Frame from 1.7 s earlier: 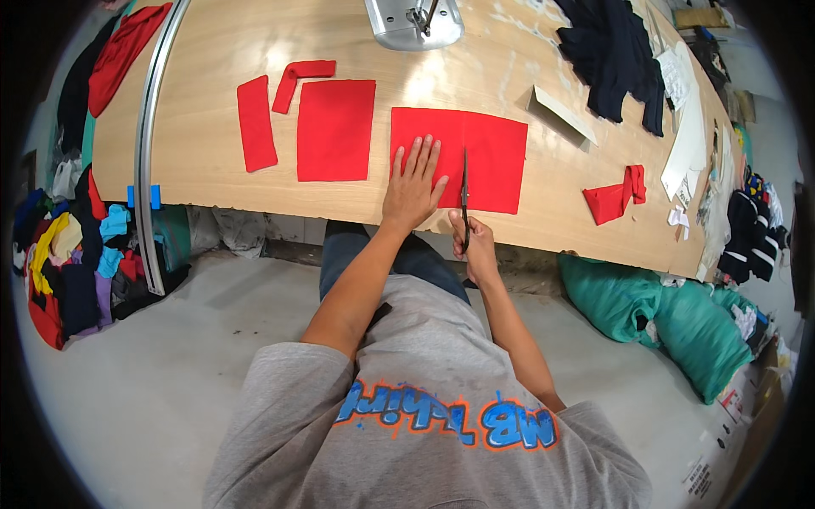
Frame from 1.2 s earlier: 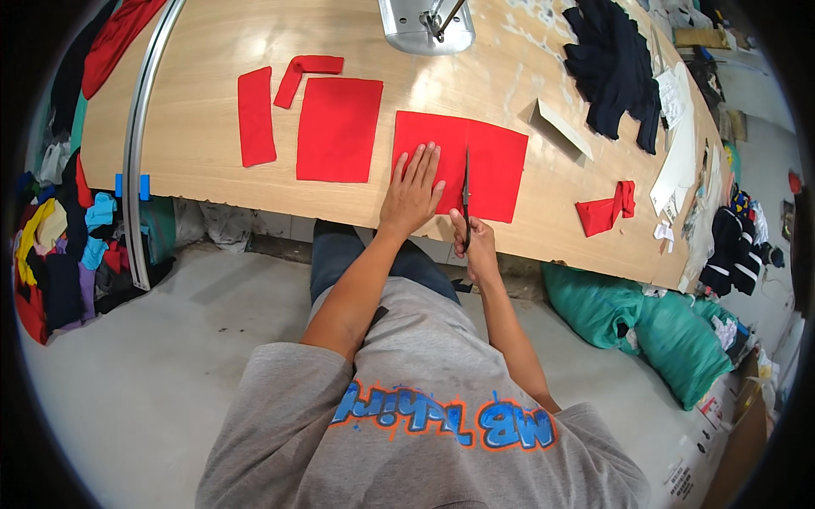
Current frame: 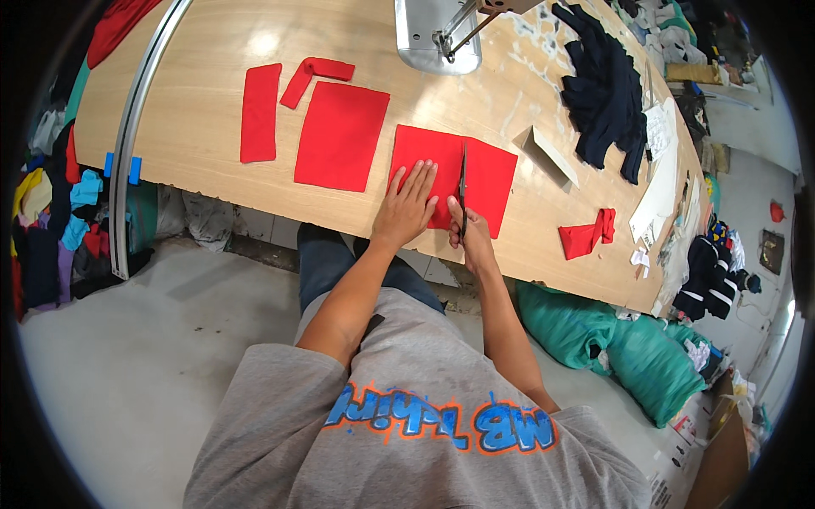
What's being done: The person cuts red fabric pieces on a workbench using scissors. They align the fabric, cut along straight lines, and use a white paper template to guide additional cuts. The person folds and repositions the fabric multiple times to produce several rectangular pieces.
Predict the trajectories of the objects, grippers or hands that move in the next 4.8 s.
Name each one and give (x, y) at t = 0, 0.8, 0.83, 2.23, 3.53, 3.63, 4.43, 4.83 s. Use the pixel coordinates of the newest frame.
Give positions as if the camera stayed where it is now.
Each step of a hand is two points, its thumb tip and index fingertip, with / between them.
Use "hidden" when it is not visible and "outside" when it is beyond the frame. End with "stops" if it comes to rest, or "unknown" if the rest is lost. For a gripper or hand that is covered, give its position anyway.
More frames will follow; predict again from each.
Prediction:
black-handled scissors: (462, 191) (466, 168) (465, 167) (485, 278) (489, 272) (488, 272) (475, 266) (474, 263)
red fabric rectangle: (455, 178) (452, 176) (450, 176) (481, 180) (478, 175) (477, 175) (471, 183) (472, 187)
left hand: (436, 199)/(434, 165) (434, 196)/(431, 163) (432, 195)/(430, 162) (475, 223)/(473, 214) (477, 216)/(471, 208) (477, 216)/(471, 208) (461, 226)/(469, 198) unknown
right hand: (451, 199)/(456, 221) (452, 176)/(461, 198) (453, 179)/(462, 200) (493, 291)/(470, 306) (497, 283)/(475, 303) (497, 283)/(475, 302) (483, 280)/(457, 293) (483, 278)/(455, 289)

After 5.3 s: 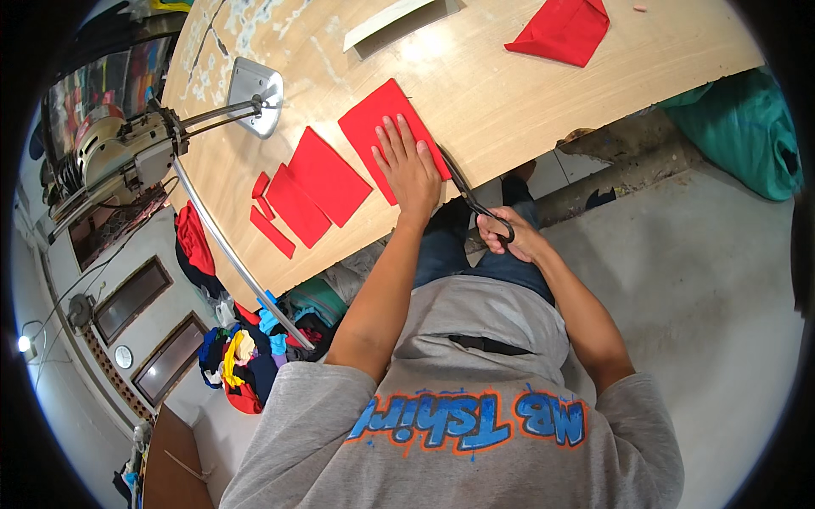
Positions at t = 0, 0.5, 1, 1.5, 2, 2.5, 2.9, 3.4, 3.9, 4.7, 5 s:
black-handled scissors: (469, 196) (455, 194) (452, 189) (448, 184) (448, 173) (444, 149) (460, 117) (510, 78) stops
red fabric rectangle: (390, 136) (393, 141) (397, 146) (402, 151) (407, 152) (411, 152) (415, 153) (421, 150) (429, 145) (412, 199) (340, 245)
right hand: (476, 215)/(485, 230) (466, 204)/(463, 225) (463, 201)/(464, 223) (457, 197)/(453, 220) (455, 185)/(457, 209) (454, 159)/(456, 185) (457, 136)/(475, 155) (518, 116)/(549, 90) (503, 131)/(513, 116) (448, 218)/(472, 188) (354, 232)/(366, 214)

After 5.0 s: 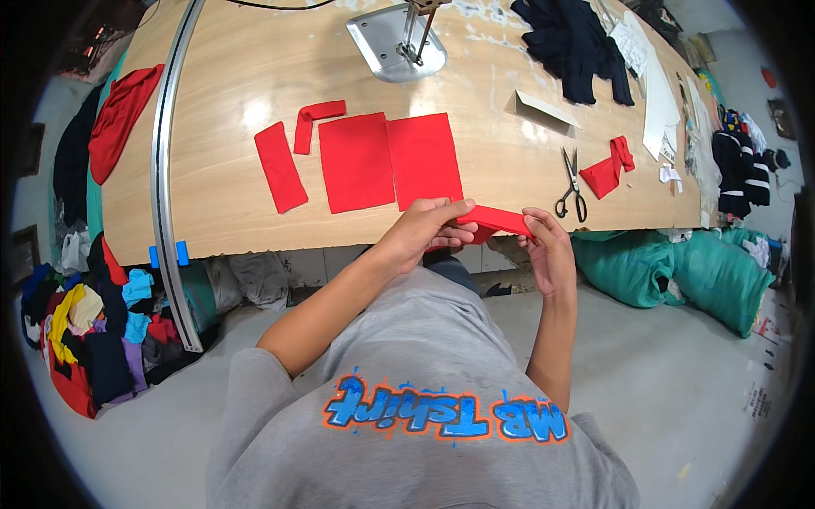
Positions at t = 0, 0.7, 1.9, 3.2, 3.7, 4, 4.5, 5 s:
red fabric rectangle: (494, 221) (452, 128) (429, 163) (355, 136) (361, 163) (361, 161) (370, 165) (417, 134)
left hand: (469, 201)/(470, 217) (418, 122)/(415, 144) (413, 197)/(400, 194) (342, 163)/(339, 157) (341, 189)/(340, 176) (340, 188)/(336, 167) (334, 192)/(323, 165) (306, 191)/(300, 195)
right hand: (530, 217)/(525, 211) (497, 123)/(494, 122) (452, 186)/(462, 184) (399, 161)/(404, 164) (395, 192)/(403, 200) (398, 184)/(406, 184) (374, 163)/(371, 135) (364, 156)/(362, 151)

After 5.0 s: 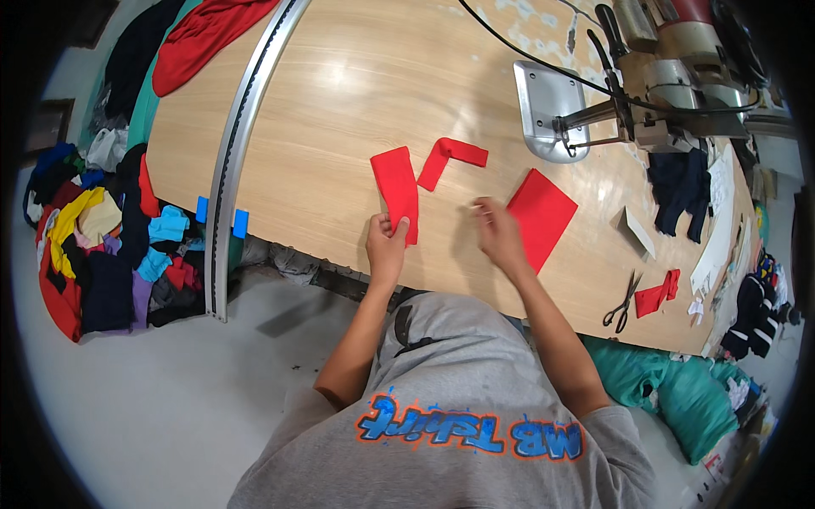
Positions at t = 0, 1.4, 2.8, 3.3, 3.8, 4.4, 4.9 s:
red fabric rectangle: (539, 219) (532, 229) (568, 254) (570, 261) stops
wide red fabric strip: (397, 193) (511, 209) (542, 239) stops
twisted red fabric scrap: (657, 295) (657, 295) (659, 288) (656, 361) (638, 357) (638, 394) (647, 394)
left hand: (406, 219)/(396, 216) (508, 252)/(500, 231) (563, 266)/(560, 245) (647, 339)/(649, 333) (654, 344)/(644, 351) (625, 340)/(617, 335) (597, 346)/(585, 343)
right hand: (482, 214)/(479, 206) (550, 227)/(563, 223) (633, 299)/(640, 294) (675, 382)/(685, 371) (653, 365)/(653, 348) (644, 398)/(644, 397) (629, 384)/(630, 382)

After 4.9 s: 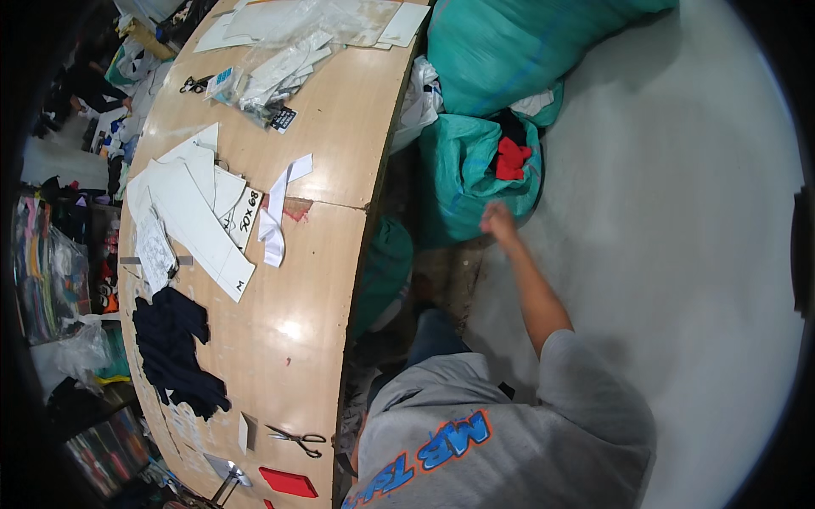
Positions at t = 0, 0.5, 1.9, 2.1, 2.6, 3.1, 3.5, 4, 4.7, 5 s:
electric fabric cutting machine: (210, 494) (210, 494) (210, 494) (210, 494) (210, 494) (210, 494) (187, 488) (193, 493) (179, 498) (166, 481)
left hand: (368, 410)/(372, 414) (381, 406)/(392, 407) (376, 495)/(378, 487) (361, 507)/(360, 499) outside (187, 493)/(174, 496) (191, 481)/(185, 475) (201, 481)/(187, 475) (206, 480)/(202, 479) (190, 457)/(189, 456)
right hand: (488, 216)/(487, 208) (438, 318)/(459, 327) (295, 484)/(284, 481) (299, 489)/(284, 488) (307, 477)/(290, 476) (310, 476)/(296, 469) stops

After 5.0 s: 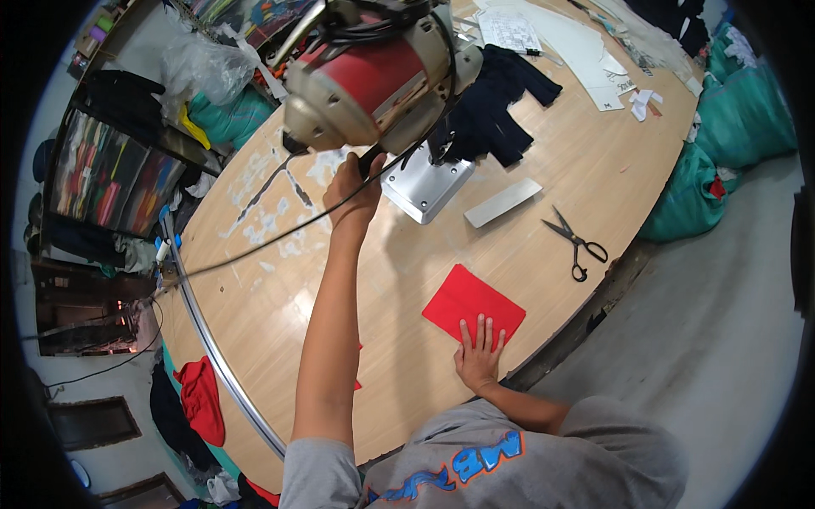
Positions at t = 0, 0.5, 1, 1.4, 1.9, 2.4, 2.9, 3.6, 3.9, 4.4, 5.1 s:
electric fabric cutting machine: (382, 89) (448, 34) stops
large red cloth: (200, 398) (200, 398) (200, 398) (202, 402) (205, 404) (273, 424) (295, 400) (290, 404) (341, 385) (205, 416) (256, 416)
left hand: (381, 159)/(359, 166) (400, 293)/(393, 270) (282, 442)/(278, 436) (209, 420)/(212, 431) (235, 418)/(243, 419) (282, 441)/(288, 437) (282, 420)/(277, 425) (347, 480)/(337, 474) (331, 438)/(307, 419) (299, 425)/(285, 409) (260, 448)/(250, 446)
right hand: (461, 348)/(465, 321) (464, 340)/(468, 314) (481, 318)/(476, 294) (353, 382)/(335, 372) (304, 392)/(299, 387) (282, 391)/(288, 376) (336, 350)/(337, 339) (333, 395)/(337, 364) (430, 412)/(428, 351) (197, 496)/(178, 481) (298, 417)/(287, 390)

